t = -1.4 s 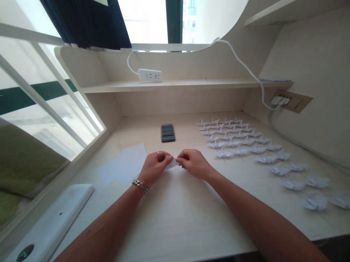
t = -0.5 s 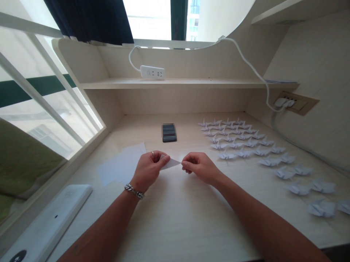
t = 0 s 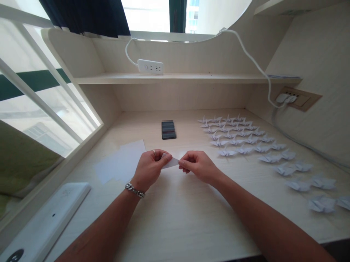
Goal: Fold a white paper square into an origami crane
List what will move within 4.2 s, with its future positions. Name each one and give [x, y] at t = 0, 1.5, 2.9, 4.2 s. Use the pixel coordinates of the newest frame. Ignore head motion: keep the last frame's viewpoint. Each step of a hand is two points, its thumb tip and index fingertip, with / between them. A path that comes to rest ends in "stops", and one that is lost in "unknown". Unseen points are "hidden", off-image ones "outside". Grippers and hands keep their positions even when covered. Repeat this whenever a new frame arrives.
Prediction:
folded white origami paper: [172, 162] [172, 163] [179, 153] [175, 154]
left hand: [174, 155]/[171, 159] [174, 154]/[173, 159] [180, 162]/[178, 167] [175, 156]/[171, 153]
right hand: [178, 162]/[180, 166] [182, 158]/[182, 160] [181, 160]/[181, 164] [182, 158]/[177, 156]

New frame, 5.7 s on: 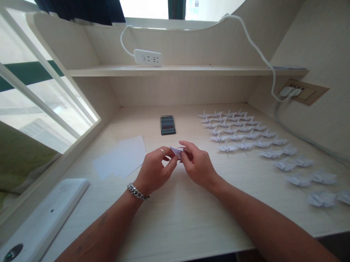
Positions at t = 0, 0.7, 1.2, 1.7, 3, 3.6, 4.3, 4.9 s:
folded white origami paper: [177, 153] [179, 152] [184, 153] [185, 160] [185, 160] [176, 148] [177, 153] [176, 154]
left hand: [177, 158]/[177, 160] [183, 158]/[183, 149] [176, 150]/[178, 149] [178, 156]/[176, 153] [182, 161]/[178, 159] [174, 150]/[168, 150] [181, 157]/[178, 159] [180, 155]/[176, 158]
right hand: [182, 153]/[178, 142] [183, 155]/[177, 150] [187, 153]/[179, 147] [181, 157]/[179, 147] [178, 162]/[178, 149] [185, 145]/[183, 139] [178, 153]/[178, 151] [180, 150]/[176, 149]

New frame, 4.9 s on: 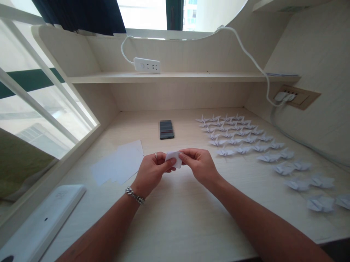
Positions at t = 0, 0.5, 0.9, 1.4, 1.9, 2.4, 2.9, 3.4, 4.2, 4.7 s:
left hand: [179, 160]/[174, 163] [176, 158]/[174, 162] [176, 158]/[173, 161] [175, 158]/[176, 160] [179, 161]/[176, 163] [178, 161]/[175, 149] [179, 162]/[176, 151] [182, 164]/[179, 170] [182, 163]/[179, 170] [177, 158]/[173, 165]
right hand: [178, 155]/[175, 154] [181, 150]/[177, 151] [182, 149]/[177, 154] [179, 155]/[176, 153] [178, 156]/[176, 155] [181, 154]/[174, 149] [179, 154]/[176, 154] [183, 149]/[182, 152] [182, 148]/[182, 152] [176, 155]/[178, 157]

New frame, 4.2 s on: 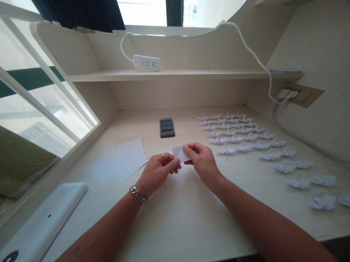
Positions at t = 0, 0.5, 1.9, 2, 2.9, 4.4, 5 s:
folded white origami paper: [180, 154] [179, 158] [178, 164] [178, 163] [173, 154] [171, 157] [171, 158]
left hand: [182, 160]/[179, 168] [178, 156]/[173, 163] [179, 157]/[176, 162] [176, 154]/[175, 163] [178, 159]/[173, 162] [171, 150]/[168, 155] [170, 150]/[168, 154]
right hand: [183, 146]/[183, 150] [176, 153]/[178, 155] [177, 152]/[177, 157] [176, 153]/[177, 157] [175, 158]/[176, 156] [168, 162]/[176, 170] [173, 159]/[176, 164]

